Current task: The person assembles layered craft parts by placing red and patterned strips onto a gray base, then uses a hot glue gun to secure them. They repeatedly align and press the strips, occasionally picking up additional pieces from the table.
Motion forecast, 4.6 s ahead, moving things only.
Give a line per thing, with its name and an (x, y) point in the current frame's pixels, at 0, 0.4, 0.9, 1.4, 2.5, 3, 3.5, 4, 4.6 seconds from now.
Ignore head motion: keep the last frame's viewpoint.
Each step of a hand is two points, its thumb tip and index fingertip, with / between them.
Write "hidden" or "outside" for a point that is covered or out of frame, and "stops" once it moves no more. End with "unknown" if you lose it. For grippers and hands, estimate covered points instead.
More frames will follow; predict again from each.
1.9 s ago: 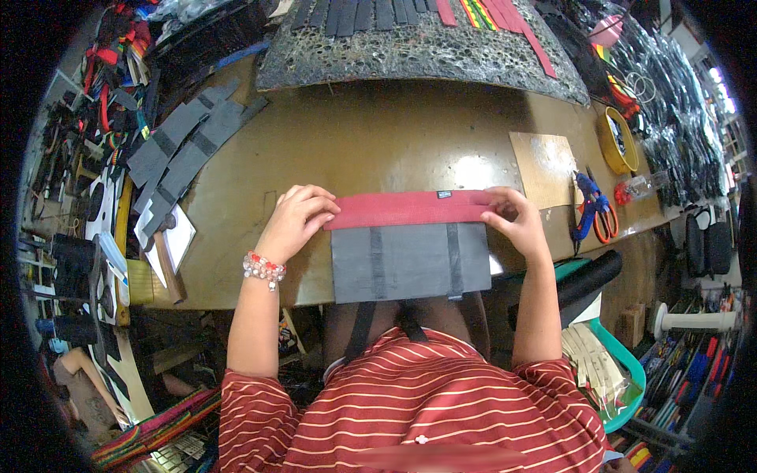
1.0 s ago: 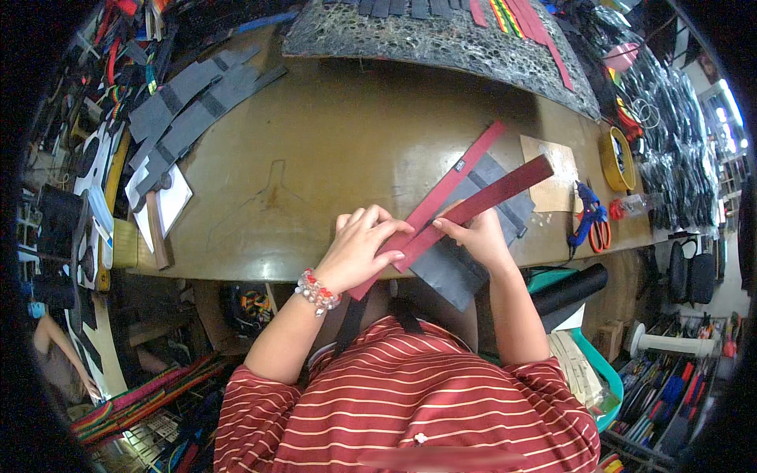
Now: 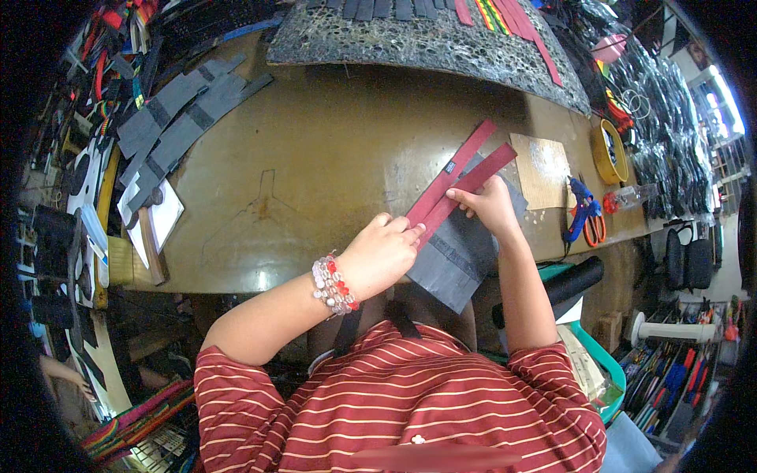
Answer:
short red strip: (450, 201) (446, 201) (444, 205) (443, 206) (439, 214) (438, 204) stops
yellow-green patterned strip: (497, 15) (497, 15) (497, 15) (497, 15) (497, 15) (497, 15) (512, 17) (602, 132) (443, 234)
left hand: (402, 260)/(412, 244) (402, 255)/(412, 242) (438, 205)/(429, 186) (437, 205)/(429, 189) (436, 211)/(445, 196) (432, 226)/(445, 195) (431, 226)/(443, 194) (422, 210)/(426, 192) (379, 255)/(383, 229)
right hand: (449, 192)/(457, 192) (445, 196)/(459, 193) (471, 168)/(475, 170) (466, 171)/(472, 170) (477, 175)/(472, 167) (498, 26)/(505, 24) (508, 12)/(508, 16) (601, 146)/(602, 129) (398, 253)/(402, 250)

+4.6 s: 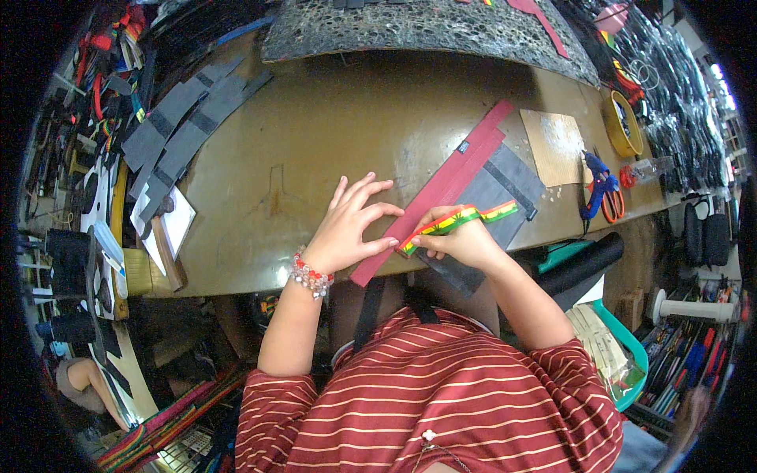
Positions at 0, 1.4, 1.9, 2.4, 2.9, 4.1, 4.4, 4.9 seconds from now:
gray base panel: (487, 199) (487, 199) (487, 199) (487, 199) (487, 199) (466, 219) (449, 244) (449, 244)
yellow-green patterned strip: (459, 218) (463, 185) (461, 185) (456, 187) (454, 189) (461, 178) (422, 208) (422, 208)
short red strip: outside outside outside outside outside outside outside (431, 188)
left hand: (394, 243)/(397, 216) (402, 248)/(394, 198) stops
right hand: (414, 239)/(417, 236) (450, 191)/(461, 191) (474, 159)/(480, 163) (479, 156)/(489, 160) (496, 132)/(500, 137) (522, 84)/(521, 73) (501, 2)/(511, 5) (486, 175)/(471, 158)

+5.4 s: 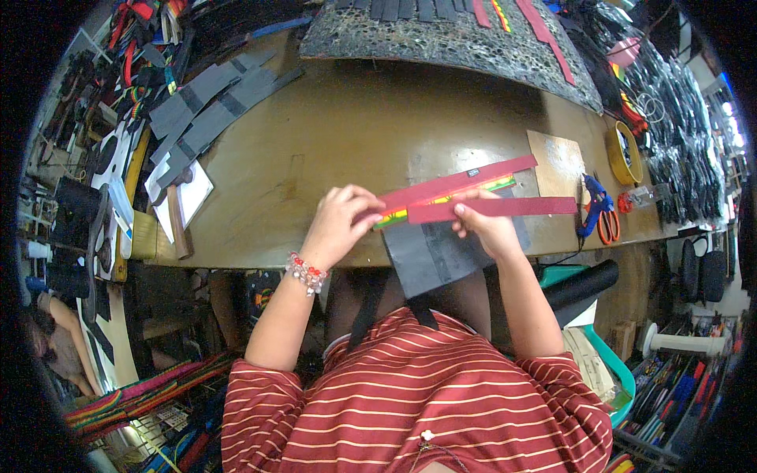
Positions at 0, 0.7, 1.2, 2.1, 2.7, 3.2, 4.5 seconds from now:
short red strip: (492, 208) (475, 220) (474, 220) (470, 225) (463, 218) (460, 216) (467, 207)
left hand: (382, 221)/(384, 206) (388, 250)/(390, 237) (386, 248)/(390, 237) (394, 251)/(391, 237) (394, 251)/(391, 237) (420, 239)/(413, 225) (427, 245)/(438, 232)
right hand: (458, 205)/(456, 199) (433, 237)/(437, 231) (433, 238)/(437, 230) (433, 237)/(436, 229) (440, 228)/(448, 227) (440, 221)/(454, 217) (484, 200)/(488, 200)

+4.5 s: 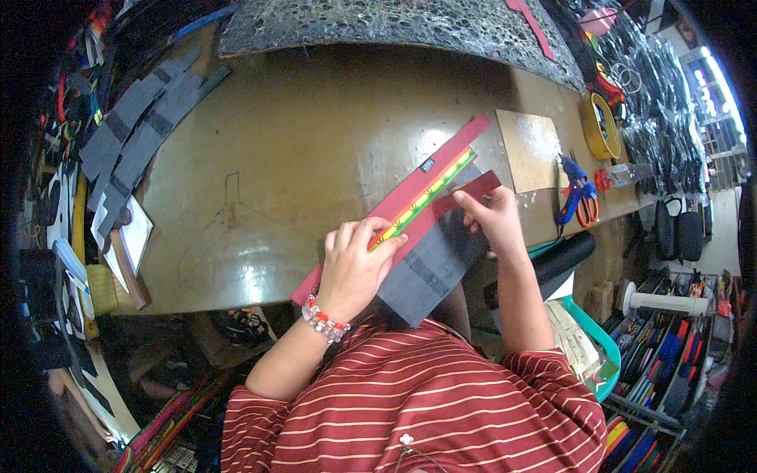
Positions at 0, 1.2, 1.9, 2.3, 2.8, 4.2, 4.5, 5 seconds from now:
gray base panel: (433, 251) (433, 251) (432, 251) (423, 155) (382, 196) stops
long red strip with label: (395, 201) (395, 201) (391, 200) (363, 207) (382, 262) stops
yellow-green patterned strip: (416, 206) (416, 206) (412, 200) (372, 192) (385, 247) stops
short red strip: (433, 214) (429, 212) (423, 212) (390, 203) (387, 230) stops
long plain red strip: (535, 26) (535, 26) (535, 26) (535, 26) (535, 26) (535, 26) (522, 3) (539, 11)
left hand: (390, 255)/(402, 241) (387, 254)/(399, 241) (384, 253)/(398, 237) (402, 292)/(406, 259) outside outside unknown
right hand: (450, 196)/(455, 194) (472, 166)/(474, 169) (419, 217)/(449, 177) (379, 195)/(378, 158) unknown

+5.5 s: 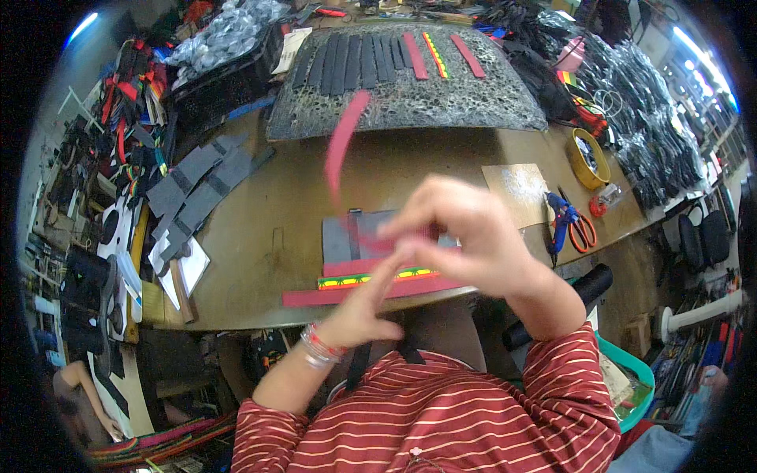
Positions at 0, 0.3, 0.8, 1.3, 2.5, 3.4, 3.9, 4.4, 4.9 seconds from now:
long plain red strip: (337, 195) (338, 241) (379, 218) (380, 217) (406, 184) (412, 182) (431, 190) (377, 221) (378, 222)
left hand: (390, 293)/(397, 240) (294, 223)/(320, 204) (282, 218)/(287, 216) (285, 218)/(282, 220) outside (523, 411)/(531, 410) (308, 175)/(324, 165) (276, 220)/(274, 222) (283, 224)/(281, 225)
right hand: (408, 248)/(398, 227) (451, 224)/(445, 227) (486, 207)/(486, 211) (487, 213)/(490, 219) (501, 203)/(498, 210) (492, 204)/(489, 211) (521, 205)/(519, 205) (487, 218)/(488, 222) (497, 217)/(496, 221)

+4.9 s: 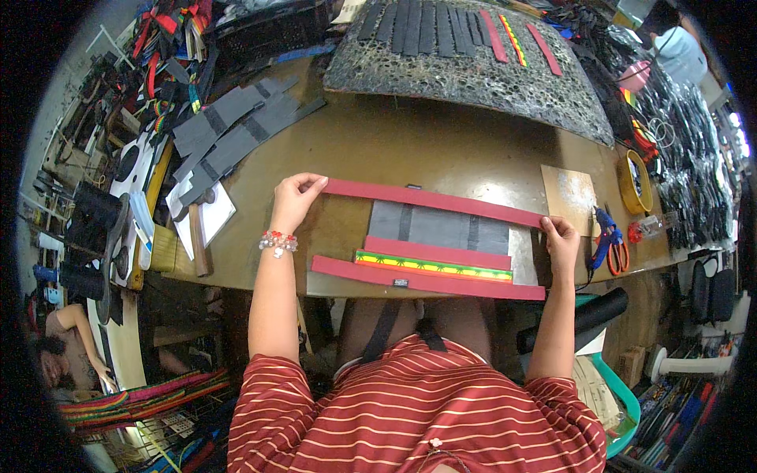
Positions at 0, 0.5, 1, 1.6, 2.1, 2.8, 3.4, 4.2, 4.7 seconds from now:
gray base panel: (439, 231) (439, 231) (439, 231) (439, 231) (439, 231) (439, 231) (476, 245) stops
long red strip with label: (431, 283) (431, 283) (431, 283) (431, 283) (431, 283) (431, 283) (504, 288) (509, 285) (509, 285)
yellow-green patterned strip: (434, 267) (434, 267) (434, 267) (434, 267) (434, 267) (434, 267) (497, 276) stops
short red strip: (438, 253) (438, 253) (438, 253) (438, 253) (438, 253) (438, 253) (480, 282) (484, 275) (484, 275)
long plain red strip: (435, 200) (437, 200) (439, 201) (437, 205) (437, 202) (452, 208) (461, 227) (471, 221) (467, 222)
left hand: (324, 182)/(320, 182) (322, 179)/(319, 179) (322, 178)/(319, 179) (323, 186)/(319, 187) (323, 182)/(319, 183) (357, 212)/(380, 202) (422, 261)/(441, 227) stops
right hand: (544, 219)/(542, 222) (542, 219)/(539, 223) (544, 217)/(540, 223) (545, 220)/(541, 225) (544, 220)/(541, 225) (546, 209)/(543, 216) (503, 275)/(529, 202) (463, 224)/(467, 220) (461, 223)/(468, 218)

